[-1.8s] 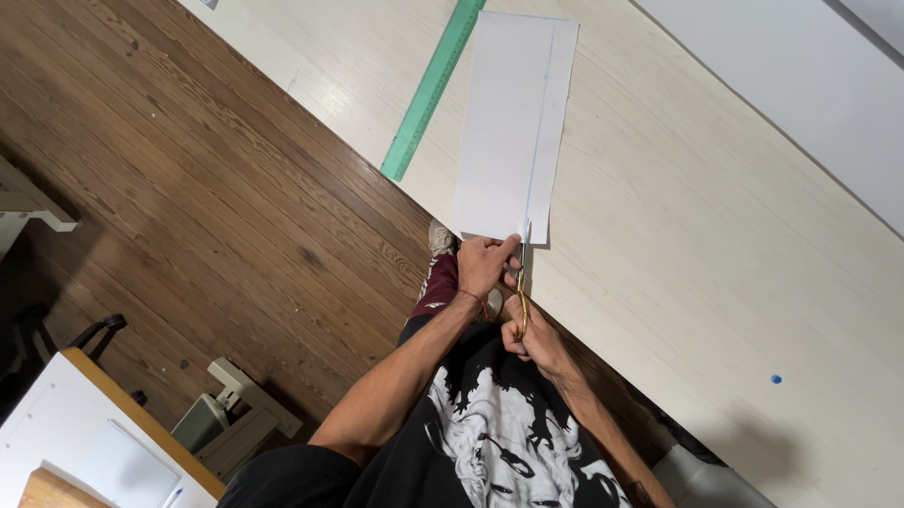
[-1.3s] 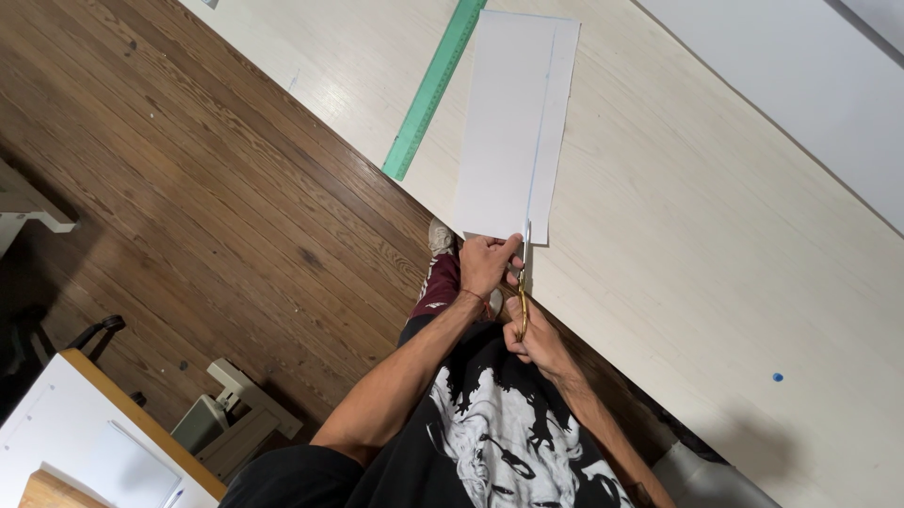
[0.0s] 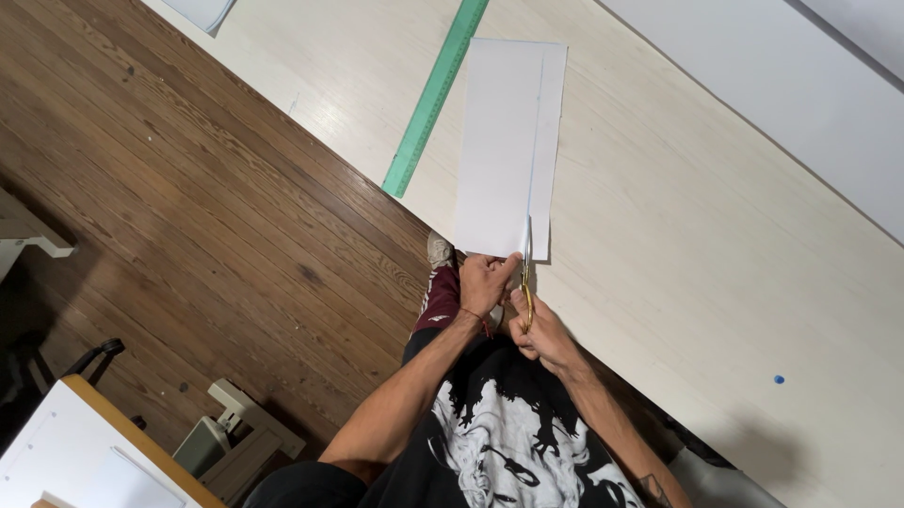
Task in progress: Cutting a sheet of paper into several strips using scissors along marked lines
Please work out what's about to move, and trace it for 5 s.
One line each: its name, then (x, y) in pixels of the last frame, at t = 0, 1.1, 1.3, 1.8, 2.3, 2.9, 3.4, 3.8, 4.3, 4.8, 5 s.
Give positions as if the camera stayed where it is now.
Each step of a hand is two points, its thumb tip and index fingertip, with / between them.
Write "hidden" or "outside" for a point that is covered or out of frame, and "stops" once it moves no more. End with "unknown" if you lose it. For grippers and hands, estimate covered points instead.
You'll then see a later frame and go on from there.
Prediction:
gold-handled scissors: (527, 274) (534, 263) (538, 265) (534, 265) (534, 252) (534, 232) (534, 218) (534, 204) (536, 191) (538, 172) (538, 164)
left hand: (516, 256)/(511, 275) (516, 289)/(500, 293) (522, 293)/(524, 274) (533, 296)/(527, 266) (533, 299)/(528, 263) (538, 303)/(532, 260) stops
right hand: (518, 286)/(503, 302) (533, 274)/(514, 302) (538, 271)/(520, 298) (527, 274)/(512, 306) (521, 262)/(505, 278) (522, 242)/(511, 264) (523, 227)/(514, 252) (523, 212)/(515, 236) (527, 195)/(519, 225) (529, 180)/(524, 209) (529, 168)/(525, 198)

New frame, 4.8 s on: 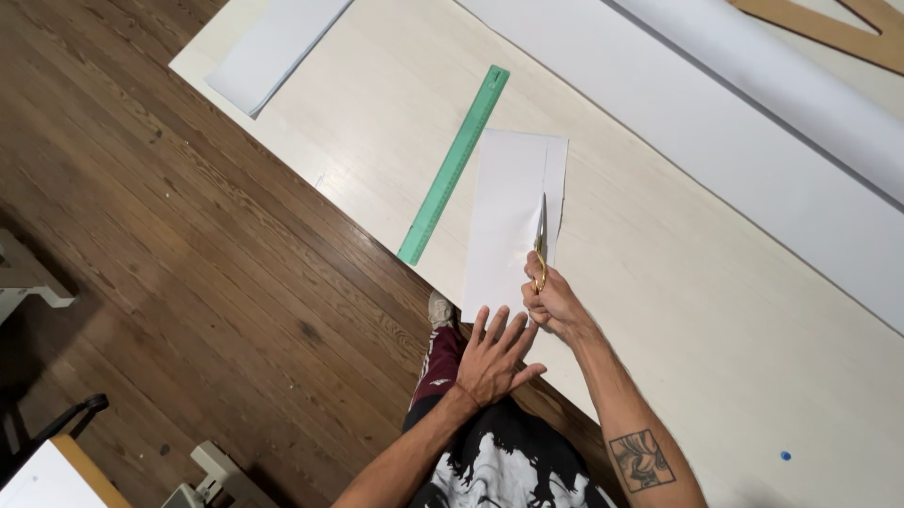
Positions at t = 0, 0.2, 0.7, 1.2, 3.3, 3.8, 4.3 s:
gold-handled scissors: (542, 241) (542, 234) (544, 213) (546, 190) (690, 279) hidden hidden
narrow white paper strip: (555, 233) (555, 233) (555, 233) (555, 233) (550, 360) (385, 336) (348, 440)
left hand: (549, 367)/(538, 323) (548, 366)/(540, 320) (549, 367)/(541, 319) (548, 366)/(541, 319) (537, 350)/(546, 323) (377, 327)/(360, 289) (345, 432)/(309, 408)
right hand: (534, 248)/(529, 275) (534, 238)/(530, 264) (536, 216)/(534, 245) (537, 192)/(537, 222) (660, 301)/(672, 318) unknown

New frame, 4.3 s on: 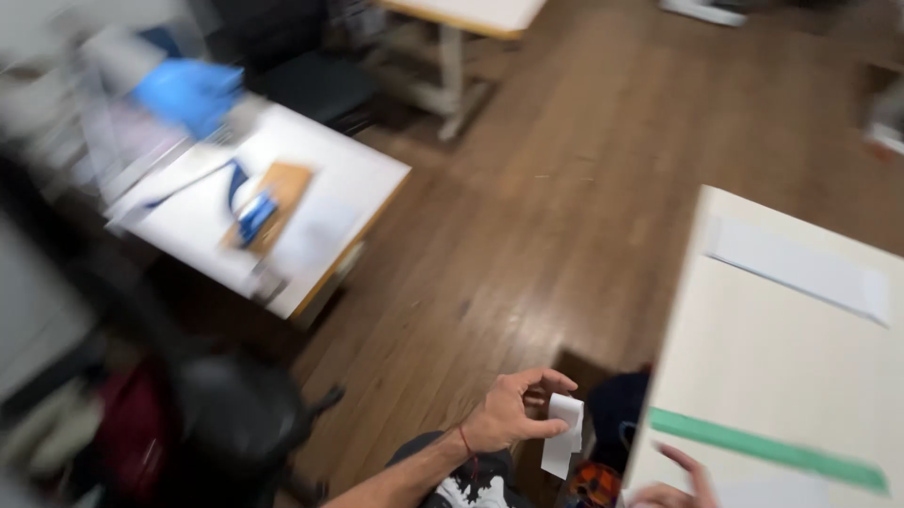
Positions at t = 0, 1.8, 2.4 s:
left hand: (566, 428)/(572, 390) outside outside

